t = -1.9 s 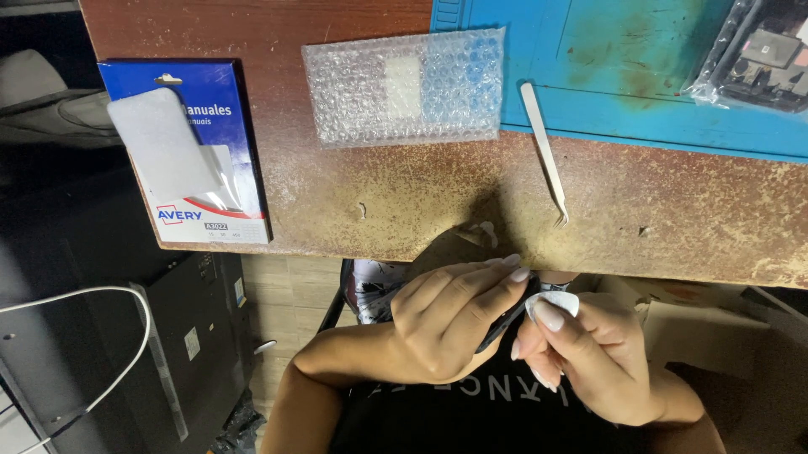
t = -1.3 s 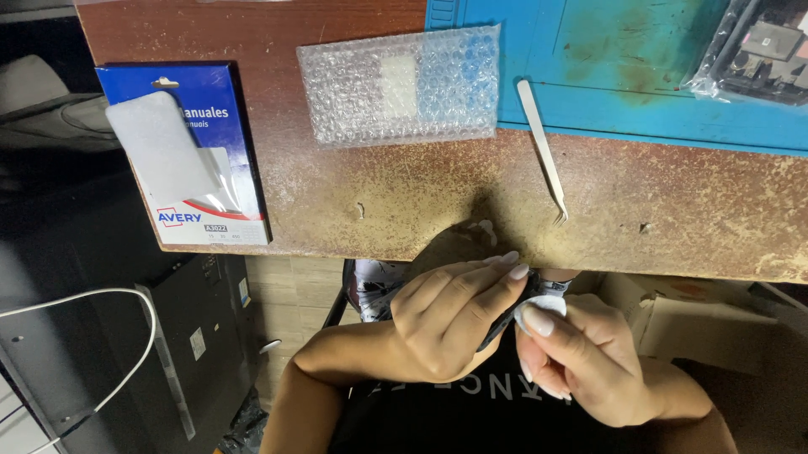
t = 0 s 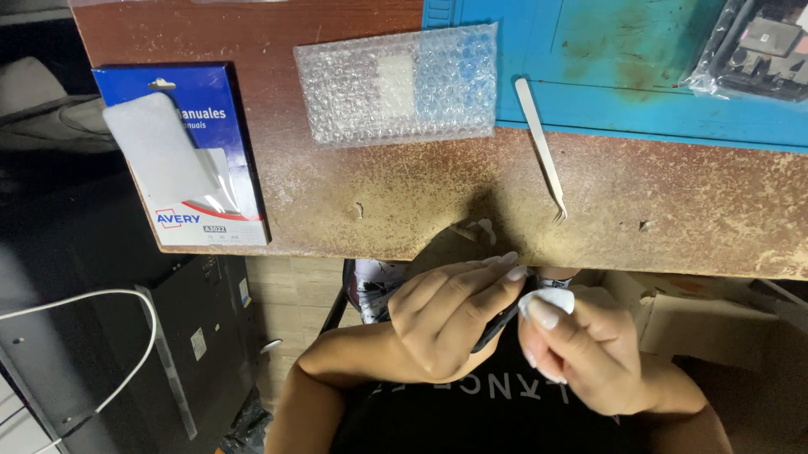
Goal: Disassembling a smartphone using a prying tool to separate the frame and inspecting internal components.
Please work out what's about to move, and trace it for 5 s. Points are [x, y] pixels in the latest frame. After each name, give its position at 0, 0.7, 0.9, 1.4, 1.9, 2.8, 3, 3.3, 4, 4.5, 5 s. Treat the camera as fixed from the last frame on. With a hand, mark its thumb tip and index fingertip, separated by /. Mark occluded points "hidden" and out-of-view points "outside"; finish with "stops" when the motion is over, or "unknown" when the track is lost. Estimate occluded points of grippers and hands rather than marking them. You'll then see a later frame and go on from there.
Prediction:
cracked black phone screen assembly: [501, 318] [504, 318] [505, 320] [506, 319] [506, 319] [503, 322] [499, 322] [502, 320] [493, 305] [495, 385] [465, 357]
white prying pick: [550, 301] [558, 297] [557, 297] [552, 302] [551, 308] [543, 310] [550, 297] [552, 292] [626, 322] [677, 309] [559, 361]
left hand: [507, 294]/[519, 274] [506, 293]/[521, 274] [509, 293]/[520, 275] [509, 289]/[522, 272] [517, 296]/[524, 271] [516, 294]/[520, 273] [506, 297]/[516, 274] [510, 295]/[516, 271] [521, 310]/[522, 293] [531, 383]/[533, 358] [501, 387]/[497, 355]
right hand: [538, 310]/[553, 372] [549, 306]/[555, 365] [545, 303]/[559, 368] [537, 309]/[551, 369] [532, 316]/[551, 376] [528, 322]/[538, 380] [534, 306]/[545, 367] [539, 298]/[559, 374] [618, 329]/[600, 381] [659, 326]/[617, 361] [553, 380]/[518, 371]

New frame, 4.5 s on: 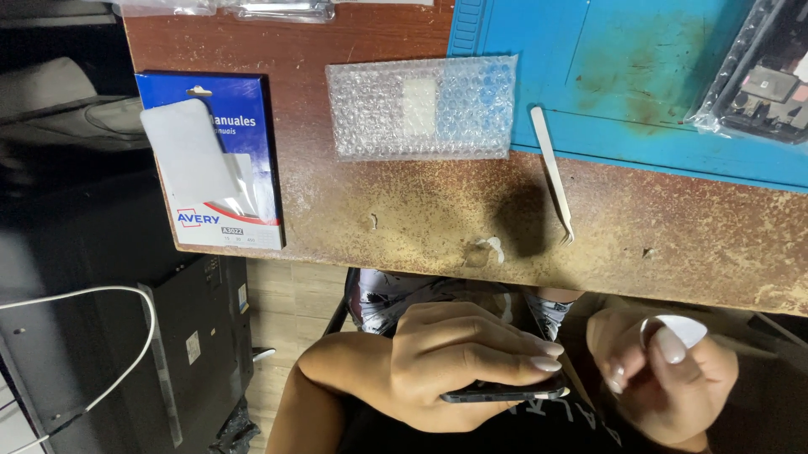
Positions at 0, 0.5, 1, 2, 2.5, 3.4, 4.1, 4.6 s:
cracked black phone screen assembly: [505, 391] [475, 365] [511, 325] [441, 241] [432, 216] [459, 229] [607, 199] [515, 274]
white prying pick: [678, 330] [564, 376] [557, 325] [548, 257] [550, 246] [552, 225] stops
bubble wrap sleeve with large label: [420, 107] [420, 107] [420, 107] [420, 107] [420, 107] [420, 107] [427, 103] [371, 152]
left hand: [540, 391]/[543, 366] [510, 393]/[508, 362] [491, 410]/[534, 249] [415, 190]/[500, 171] [391, 172]/[492, 144] [427, 189]/[457, 143] [476, 162]/[452, 29] [278, 128]/[365, 43]
right hand: [662, 344]/[620, 378] [559, 391]/[524, 383] [559, 292]/[542, 333] [535, 264]/[503, 264] [541, 221]/[526, 209] [458, 331]/[486, 240] [638, 240]/[634, 197] [565, 278]/[555, 265]

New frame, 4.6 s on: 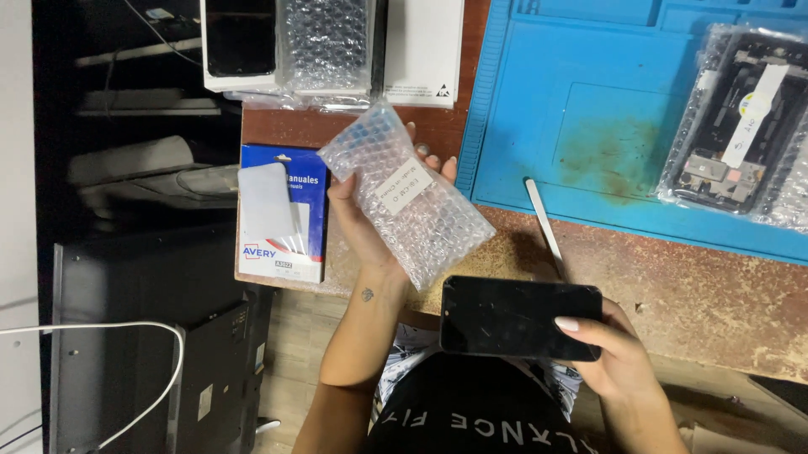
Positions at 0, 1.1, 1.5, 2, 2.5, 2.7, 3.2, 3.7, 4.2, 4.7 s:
cracked black phone screen assembly: [520, 319] [541, 284] [525, 275] [488, 268] [474, 263] [472, 263] [486, 246] [480, 227] [514, 256] [637, 237]
bubble wrap sleeve with large label: [407, 195] [430, 213] [458, 223] [448, 225] [451, 213] [449, 211] [471, 219] [474, 215] [518, 244] [632, 231]
left hand: [350, 175]/[408, 131] [387, 193]/[422, 165] [456, 227]/[487, 197] [410, 264]/[471, 174] [463, 245]/[503, 217] [447, 226]/[503, 209] [457, 223]/[521, 223] [476, 243]/[523, 226] [504, 282]/[552, 276] [542, 235]/[561, 194]
right hand: [564, 324]/[555, 313] [574, 304]/[563, 275] [545, 310]/[534, 269] [514, 334]/[500, 311] [486, 330]/[466, 297] [483, 347]/[470, 300] [490, 324]/[536, 284] [486, 285]/[505, 279] [528, 352]/[575, 229] [658, 280]/[649, 272]

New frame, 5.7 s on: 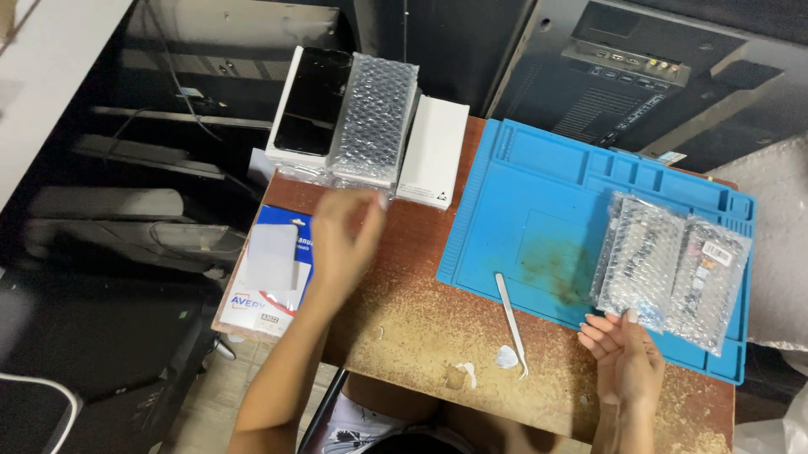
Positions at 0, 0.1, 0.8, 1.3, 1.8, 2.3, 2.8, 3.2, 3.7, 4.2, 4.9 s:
phone screen assembly with pink mark: [375, 116] [375, 116] [380, 112] [394, 128] [450, 168] [434, 251] [416, 288] [424, 299] [431, 290] [435, 297] [437, 336]
bubble wrap sleeve with small label: [375, 120] [375, 120] [380, 115] [395, 130] [454, 172] [448, 255] [435, 287] [451, 297] [455, 284] [458, 289] [467, 317]
left hand: [380, 200]/[384, 199] [342, 161]/[343, 159] [402, 161]/[372, 127] [414, 169]/[366, 116] [457, 211]/[436, 139] [483, 302]/[473, 261] [491, 322]/[478, 300] [460, 305]/[485, 252] [471, 305]/[487, 242] [491, 308]/[498, 238] [472, 376]/[472, 280]
right hand: [631, 315]/[606, 316] [631, 311]/[606, 313] [624, 314]/[601, 317] [574, 315]/[553, 320] [536, 306]/[520, 308] [501, 323]/[496, 312] [489, 326]/[490, 318] [488, 332]/[487, 331] [488, 358]/[474, 341] [492, 332]/[480, 335] [484, 324]/[480, 331]

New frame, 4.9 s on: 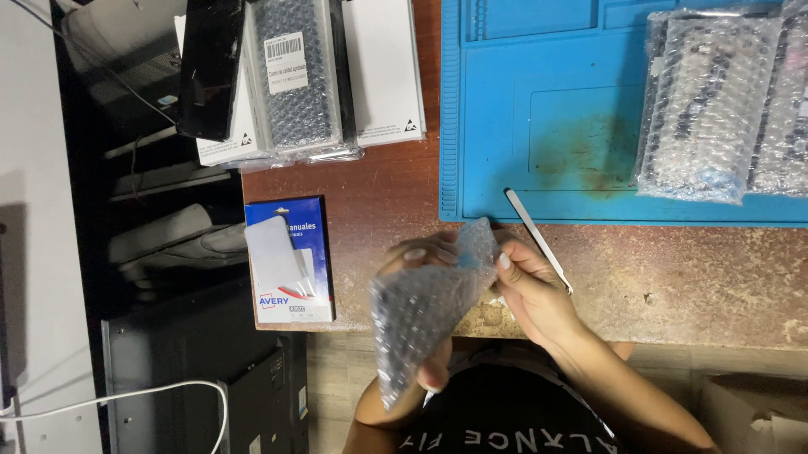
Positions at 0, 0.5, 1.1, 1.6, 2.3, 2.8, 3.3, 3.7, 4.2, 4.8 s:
white prying pick: [544, 280] [544, 280] [544, 280] [544, 280] [544, 280] [544, 280] [544, 280] [548, 282] [555, 279] [534, 321]
phone screen assembly with pink mark: [429, 309] [453, 279] [503, 234] [528, 261] [508, 281] [490, 279] [476, 281] [448, 260] [457, 260] [457, 258]
bubble wrap sleeve with small label: [432, 303] [455, 277] [338, 248] [424, 253] [396, 215] stops
left hand: [435, 386]/[421, 259] [461, 323]/[399, 260] [260, 249]/[239, 249] [401, 218]/[361, 184] [466, 276]/[545, 306] [433, 272]/[532, 296] [423, 270]/[521, 293] [413, 255]/[485, 257] [436, 259]/[496, 261] [473, 273]/[478, 248]
right hand: [501, 261]/[499, 270] [507, 250]/[502, 260] [565, 235]/[568, 226] [577, 229]/[583, 223] [542, 237]/[545, 220] [546, 249]/[554, 234] [555, 240]/[563, 229] [548, 290]/[552, 267] [552, 284]/[558, 276] [526, 321]/[526, 340]

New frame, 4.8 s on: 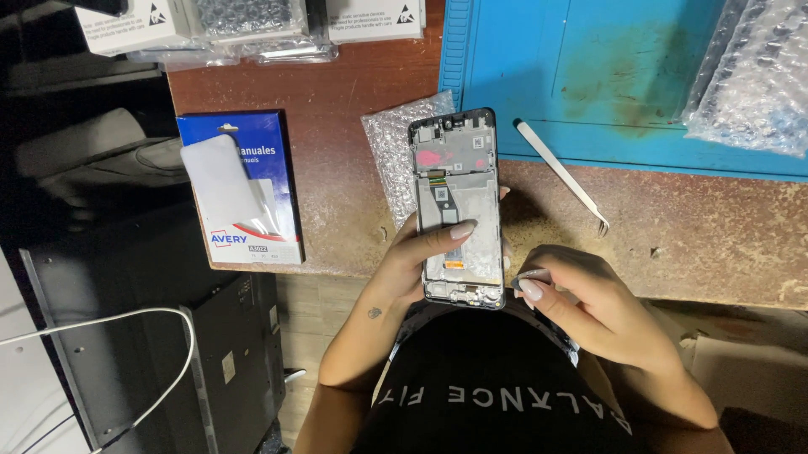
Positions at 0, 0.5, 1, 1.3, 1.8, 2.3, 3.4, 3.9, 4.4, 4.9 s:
white prying pick: [533, 277] [523, 271] [529, 268] [533, 265] [552, 270] [587, 286] [573, 290] [566, 280] [577, 291] [574, 318]
phone screen assembly with pink mark: [457, 208] [458, 200] [454, 193] [455, 203] [488, 239] [507, 253] [525, 265] [515, 264] [496, 317] [506, 335]
left hand: [476, 229]/[484, 195] [469, 212]/[501, 197] [473, 211]/[500, 196] [469, 216]/[479, 202] [497, 286]/[501, 221] [511, 274]/[482, 250] [508, 273]/[473, 258] [511, 284]/[473, 276] [491, 331]/[492, 319] [496, 347]/[493, 334]
right hand: [529, 284]/[526, 303] [518, 279]/[521, 298] [521, 278]/[524, 296] [527, 277]/[527, 291] [543, 276]/[543, 294] [576, 292]/[558, 281] [561, 293]/[551, 284] [554, 287]/[549, 278] [579, 294]/[576, 311] [573, 320]/[597, 329]

